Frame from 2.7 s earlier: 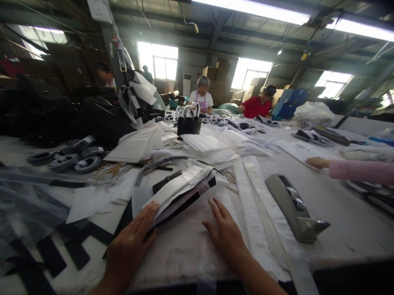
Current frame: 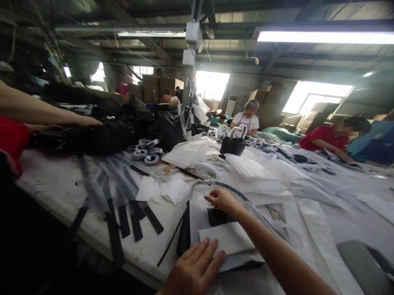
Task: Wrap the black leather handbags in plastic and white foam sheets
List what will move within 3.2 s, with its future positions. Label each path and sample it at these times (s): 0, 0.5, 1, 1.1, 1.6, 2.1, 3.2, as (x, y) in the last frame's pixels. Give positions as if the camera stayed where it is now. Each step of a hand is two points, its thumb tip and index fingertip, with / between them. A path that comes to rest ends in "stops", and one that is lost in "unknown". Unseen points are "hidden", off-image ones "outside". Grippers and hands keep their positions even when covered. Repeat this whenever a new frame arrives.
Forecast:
black leather handbag in plastic and foam: (220, 232) (218, 230) (228, 250) (228, 250) (234, 253) (237, 258) (243, 261)
long white foam strip: (203, 197) (200, 198) (199, 197) (200, 205) (216, 260) (219, 265) (221, 273)
left hand: (213, 265)/(224, 254) (217, 262)/(225, 255) outside/(235, 285) outside/(234, 285) outside outside/(219, 292) outside/(227, 281)
right hand: (205, 196)/(209, 195) (198, 194)/(199, 194) (200, 189)/(200, 188) (203, 198)/(201, 198) outside outside outside

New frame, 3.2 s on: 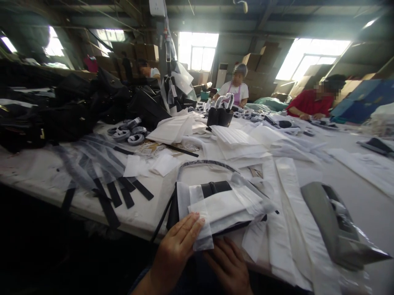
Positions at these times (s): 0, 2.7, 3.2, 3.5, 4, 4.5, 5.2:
black leather handbag in plastic and foam: (219, 206) (213, 200) (213, 201) (213, 201) (213, 201) stops
long white foam strip: (200, 217) (194, 210) (193, 240) (196, 245) (196, 248) (197, 256) (202, 263)
left hand: (198, 240)/(204, 222) (188, 228)/(197, 215) (188, 224)/(197, 213) (190, 226)/(200, 214) (190, 226)/(200, 215) (196, 229)/(208, 216) (193, 228)/(205, 217)
right hand: (217, 264)/(204, 255) (191, 271)/(186, 269) unknown

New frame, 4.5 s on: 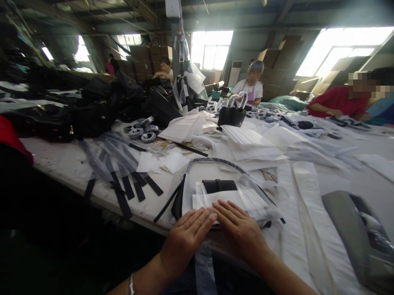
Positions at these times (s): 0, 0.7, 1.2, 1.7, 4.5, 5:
long white foam strip: (204, 254) (209, 262) (211, 263) (211, 231) hidden hidden
left hand: (204, 227)/(216, 216) (201, 226)/(213, 216) (201, 227)/(212, 219) (200, 230)/(209, 222) unknown
right hand: (222, 220)/(211, 209) (219, 287)/(206, 276) outside/(212, 281) (218, 224)/(204, 221) outside outside

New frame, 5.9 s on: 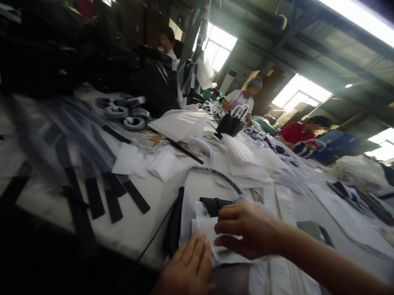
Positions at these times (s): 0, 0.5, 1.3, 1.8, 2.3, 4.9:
piece of clear tape: (215, 236) (201, 224) (197, 209) (199, 209) (197, 212) hidden
left hand: (217, 281)/(209, 246) (204, 254)/(209, 244) unknown
right hand: (218, 243)/(223, 243) (202, 227)/(208, 219) (193, 211)/(197, 201) (196, 205)/(197, 196) (194, 214)/(195, 203) unknown

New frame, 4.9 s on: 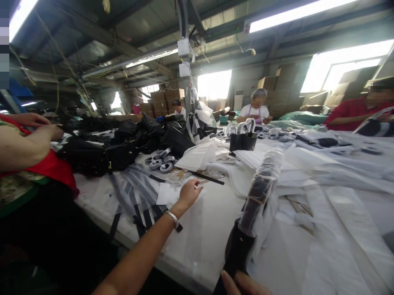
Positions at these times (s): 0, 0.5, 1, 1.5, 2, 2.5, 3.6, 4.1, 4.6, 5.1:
black leather handbag in plastic and foam: hidden hidden hidden (252, 216) (252, 210) (250, 211) (251, 210) (252, 214) (251, 210) (249, 209)
small white foam sheet: (188, 195) (191, 196) (181, 276) outside outside outside outside outside (218, 285) (218, 282)
left hand: (206, 187)/(204, 183) (199, 187)/(197, 185) (192, 242)/(194, 253) outside outside outside outside (225, 259)/(229, 267) (224, 245)/(229, 246) (220, 268)/(221, 264)

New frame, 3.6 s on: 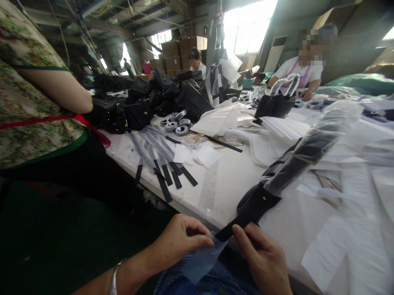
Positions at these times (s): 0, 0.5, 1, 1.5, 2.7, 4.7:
small white foam sheet: (203, 261) (230, 236) (235, 228) (234, 226) (235, 228) hidden
left hand: (216, 244)/(214, 243) (246, 211)/(246, 217) (245, 200)/(248, 202) (237, 216)/(237, 214) (218, 237)/(226, 229) unknown
right hand: (233, 227)/(234, 243) (250, 225)/(242, 230) (245, 216)/(244, 234) (249, 210)/(245, 226) (245, 212)/(241, 231) outside

